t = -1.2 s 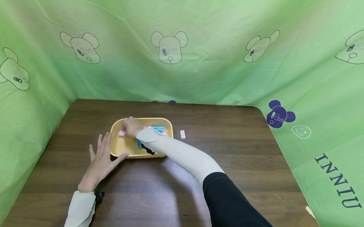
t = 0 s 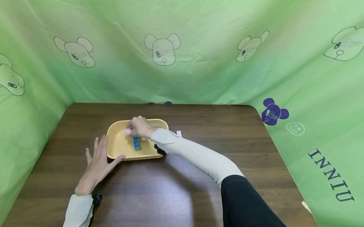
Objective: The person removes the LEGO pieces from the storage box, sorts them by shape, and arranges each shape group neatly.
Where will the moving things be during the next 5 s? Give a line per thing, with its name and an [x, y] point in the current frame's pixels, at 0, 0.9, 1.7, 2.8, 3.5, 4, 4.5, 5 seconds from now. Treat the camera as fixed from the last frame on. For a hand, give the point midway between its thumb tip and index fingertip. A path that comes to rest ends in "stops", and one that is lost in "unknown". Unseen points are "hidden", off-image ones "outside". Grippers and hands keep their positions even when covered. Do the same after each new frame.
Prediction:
pink rectangular LEGO brick: [129, 131] [139, 128] [156, 126] [179, 129] [186, 133] stops
right hand: [137, 132] [147, 129] [162, 128] [185, 131] [192, 136] stops

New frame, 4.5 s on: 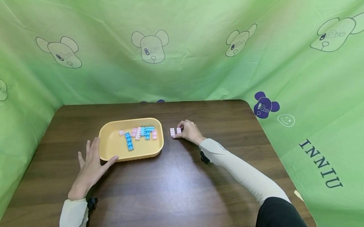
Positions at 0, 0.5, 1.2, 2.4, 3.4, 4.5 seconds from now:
right hand: [185, 134] [185, 133] [182, 123] [155, 124] [138, 132] [135, 134]

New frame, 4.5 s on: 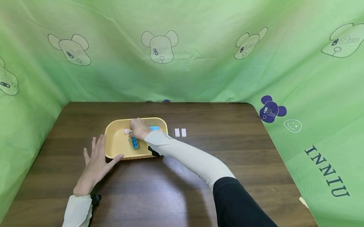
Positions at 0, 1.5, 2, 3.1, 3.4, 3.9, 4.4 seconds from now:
blue rectangular LEGO brick: [134, 138] hidden [132, 132] [138, 131] [141, 130] [146, 130] [152, 130]
right hand: [141, 134] [140, 135] [139, 132] [144, 132] [147, 133] [152, 133] [160, 133]

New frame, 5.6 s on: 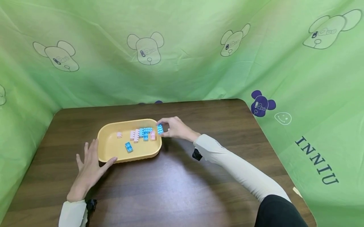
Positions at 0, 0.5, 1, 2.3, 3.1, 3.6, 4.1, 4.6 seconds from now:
blue rectangular LEGO brick: [160, 129] [170, 130] [178, 132] [184, 132] stops
right hand: [168, 130] [178, 131] [186, 133] [192, 133] [185, 124] [169, 124] [151, 129] [139, 138]

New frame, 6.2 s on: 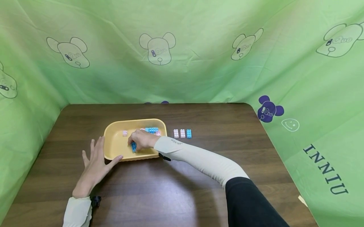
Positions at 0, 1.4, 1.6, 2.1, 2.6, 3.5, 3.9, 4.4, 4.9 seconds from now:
blue rectangular LEGO brick: [134, 146] [142, 138] [144, 137] [153, 137] [160, 135] [175, 133] [182, 131] [191, 131] [197, 133]
right hand: [143, 148] [151, 139] [153, 138] [162, 138] [170, 137] [185, 134] [191, 132] [200, 133] [205, 135]

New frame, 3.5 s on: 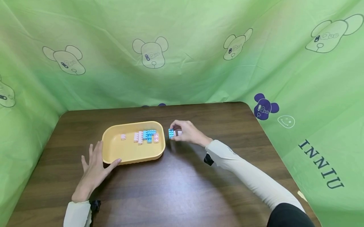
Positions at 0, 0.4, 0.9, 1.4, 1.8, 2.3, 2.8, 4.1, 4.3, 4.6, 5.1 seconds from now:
blue rectangular LEGO brick: [171, 134] [178, 132] [187, 132] [193, 134] [192, 134] [192, 134] [192, 136] [192, 136] hidden hidden hidden
right hand: [181, 135] [188, 132] [197, 133] [201, 135] [201, 135] [200, 135] [198, 127] [170, 127] [166, 129] [161, 130] [157, 132]

